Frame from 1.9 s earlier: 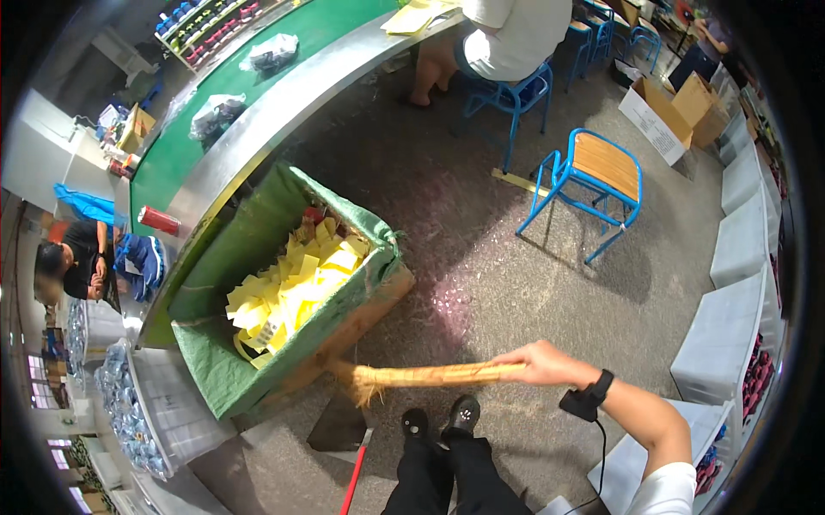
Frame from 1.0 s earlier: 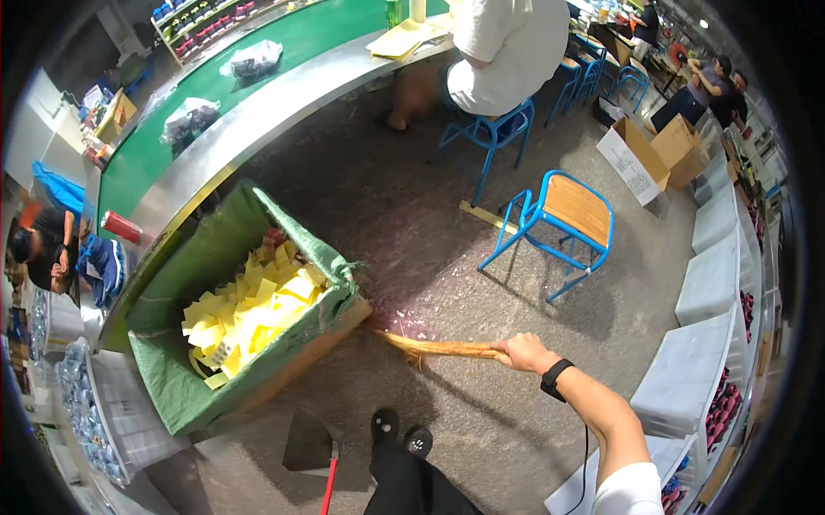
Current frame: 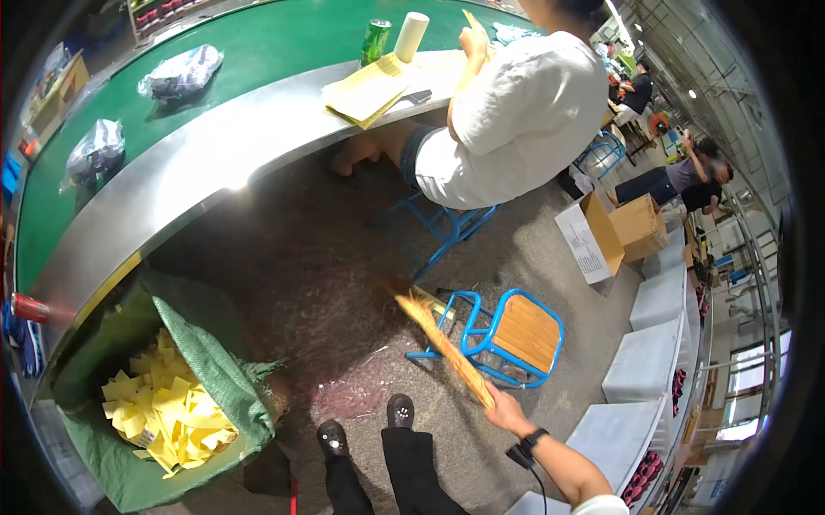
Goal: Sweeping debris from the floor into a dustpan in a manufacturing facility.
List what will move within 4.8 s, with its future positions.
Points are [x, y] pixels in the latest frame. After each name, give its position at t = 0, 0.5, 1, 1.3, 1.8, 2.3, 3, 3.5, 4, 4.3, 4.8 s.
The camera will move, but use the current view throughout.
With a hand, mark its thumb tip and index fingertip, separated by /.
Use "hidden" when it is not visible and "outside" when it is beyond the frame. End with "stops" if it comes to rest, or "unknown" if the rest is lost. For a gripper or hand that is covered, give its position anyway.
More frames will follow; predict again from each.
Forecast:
straw broom: [442, 342] [407, 355] [377, 330] [374, 305] [326, 290] [291, 183] [305, 163] [320, 121] [297, 188] [296, 199] [266, 157]
metal dustpan with red handle: [276, 474] [297, 473] [297, 478] [299, 479] [325, 503] [328, 471] [336, 449] [340, 448] [345, 447] stops
yellow paper strip: hidden hidden hidden hidden hidden [261, 158] [261, 158] [261, 158] [261, 158] [261, 158] [239, 174]
clear plastic bag: hidden hidden hidden hidden hidden [282, 138] [282, 138] [282, 134] [228, 198] [226, 253] [286, 340]
left hand: outside outside outside outside outside outside [378, 503]/[385, 498] unknown
right hand: [486, 410]/[487, 382] [470, 423]/[468, 391] [427, 393]/[423, 362] [426, 373]/[423, 342] [402, 321]/[387, 296] [316, 209]/[307, 189] [349, 194]/[346, 178] [338, 134]/[341, 135] [351, 198]/[344, 185] [374, 217]/[367, 197] [273, 170]/[270, 158]

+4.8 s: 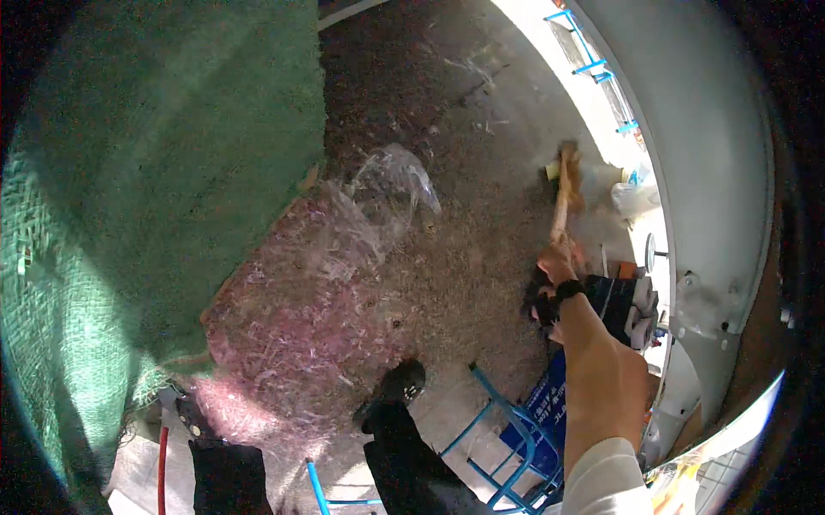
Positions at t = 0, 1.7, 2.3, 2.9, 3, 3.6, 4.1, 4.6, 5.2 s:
straw broom: [563, 200] [409, 186] [516, 291] [417, 349] [386, 434] [406, 477] [378, 485] [310, 467] outside
metal dustpan with red handle: [164, 431] [168, 440] [160, 496] [139, 480] [121, 451] [118, 441] [142, 448] [117, 428] [140, 456]
yellow paper strip: [553, 170] [356, 164] [270, 315] [270, 315] [270, 315] [270, 315] [270, 315] [230, 453] hidden
clear plastic bag: [380, 200] [380, 200] [380, 200] [380, 200] [380, 200] [380, 200] [380, 200] [380, 200] [120, 461]
right hand: [547, 217]/[560, 203] [450, 285]/[452, 262] [526, 412]/[540, 380] [460, 475]/[467, 459] outside/[446, 504] outside outside outside outside

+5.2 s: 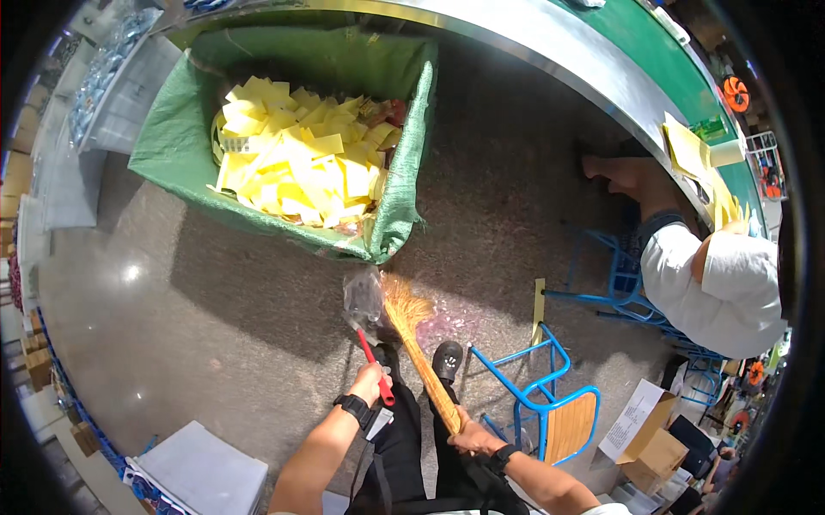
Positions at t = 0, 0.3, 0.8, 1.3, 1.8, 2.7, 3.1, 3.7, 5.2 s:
straw broom: [416, 354] [387, 386] [296, 461] [177, 450] [315, 204] [333, 240] [354, 279] [350, 245] [520, 381]
metal dustpan with red handle: [363, 322] [339, 352] [168, 500] hidden [296, 90] [284, 70] [262, 23] [185, 0] [280, 347]
clear plastic bag: [363, 294] [322, 322] [161, 373] [19, 281] [339, 104] [355, 123] [320, 146] stops
left hand: [377, 369]/[379, 370] [353, 391]/[353, 396] [224, 480]/[226, 492] unknown
right hand: [448, 441]/[457, 405] [450, 470]/[449, 433] outside/[418, 480] outside/[377, 493] [314, 305]/[326, 287] [406, 412]/[386, 414] [394, 417]/[384, 412] [382, 434]/[391, 369] [500, 439]/[504, 430]

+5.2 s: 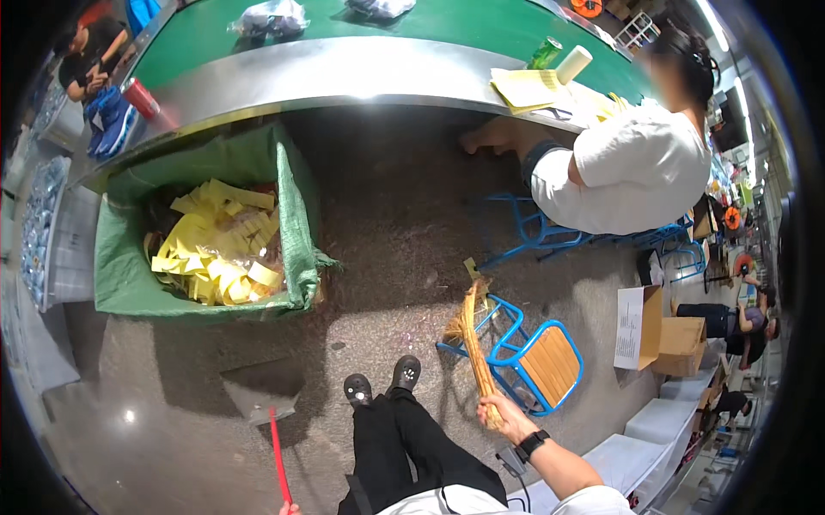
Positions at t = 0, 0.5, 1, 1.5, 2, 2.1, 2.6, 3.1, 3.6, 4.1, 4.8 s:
straw broom: [473, 348] [410, 346] [445, 271] [440, 353] [454, 358] [457, 357] [468, 415] [527, 409] [573, 360] [469, 391] [483, 376]
metal dustpan with red handle: [267, 397] [303, 360] [332, 339] [371, 338] [496, 350] stops
blue stool with wooden seat: [531, 360] [531, 360] [531, 360] [531, 360] [557, 350] [560, 355] [579, 346] [566, 326] [536, 347] [507, 351] [487, 365]
left hand: [289, 508]/[291, 504] [312, 444]/[317, 446] [328, 418]/[329, 422] [285, 378]/[295, 379] [519, 361]/[507, 346] [525, 361]/[517, 350] [540, 356]/[534, 351] [515, 330]/[506, 318] [490, 362]/[482, 364] [455, 382]/[445, 384] [428, 400]/[417, 406]
right hand: [482, 401]/[483, 393] [412, 408]/[423, 391] [443, 323]/[458, 297] [465, 441]/[474, 410] [476, 451]/[480, 421] [483, 455]/[486, 427] [510, 480]/[505, 456] [532, 475]/[538, 452] [545, 387]/[559, 378] [483, 453]/[484, 429] [483, 459]/[495, 433]

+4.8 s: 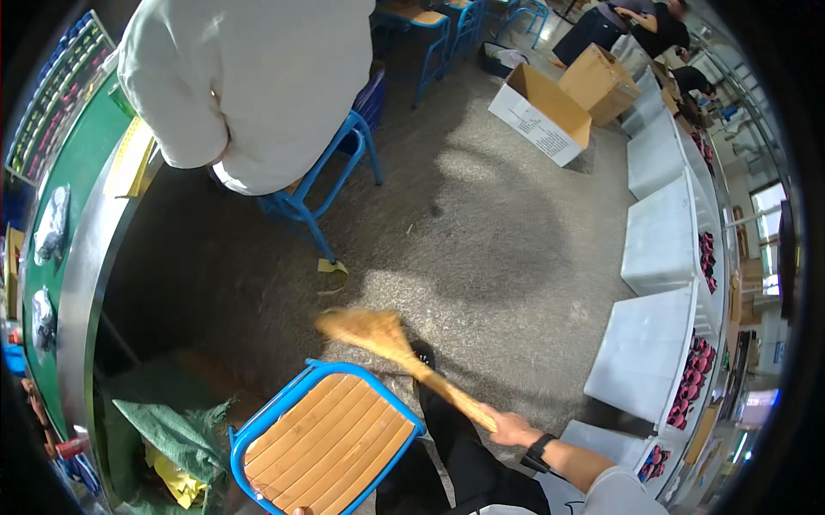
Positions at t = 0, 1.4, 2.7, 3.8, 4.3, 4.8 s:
straw broom: [415, 367] [486, 396] [454, 332] [380, 364] [309, 358] [281, 350]
blue stool with wooden seat: [326, 438] [484, 273] [460, 271] stops
yellow paper strip: [335, 269] [335, 269] [345, 286] [318, 374] stops
left hand: [301, 510]/outside [468, 302]/[463, 294] [334, 281]/[337, 290] [365, 433]/[360, 433] [336, 483]/[345, 479] [290, 495]/[301, 487]
right hand: [493, 433]/[482, 401] [552, 444]/[542, 419] [529, 429]/[533, 405] [516, 389]/[497, 356] [399, 399]/[385, 364] [355, 378]/[334, 347]

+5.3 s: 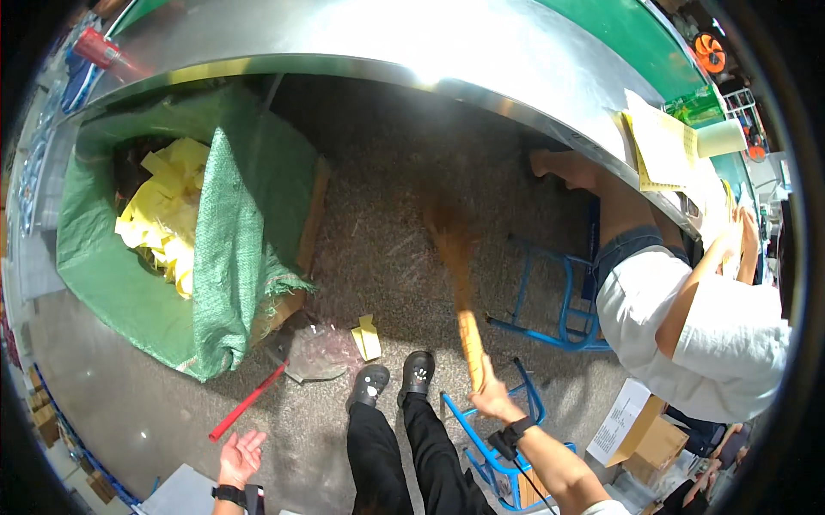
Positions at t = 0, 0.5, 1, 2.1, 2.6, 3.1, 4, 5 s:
straw broom: [464, 303] [460, 324] [496, 317] [487, 322] [489, 313] [489, 311] [478, 304] [417, 310]
left hand: [236, 435]/[255, 436] [369, 352]/[366, 351] [420, 266]/[403, 243] [411, 264]/[406, 254] [363, 319]/[363, 322] [112, 280]/[106, 291] [131, 322]/[132, 319] [218, 425]/[219, 424]
right hand: [470, 398]/[485, 359] [495, 454]/[508, 415] [496, 446]/[513, 419] [490, 443]/[508, 416] [499, 434]/[516, 402] [515, 417]/[528, 379] [514, 409]/[525, 365] [460, 388]/[463, 344]

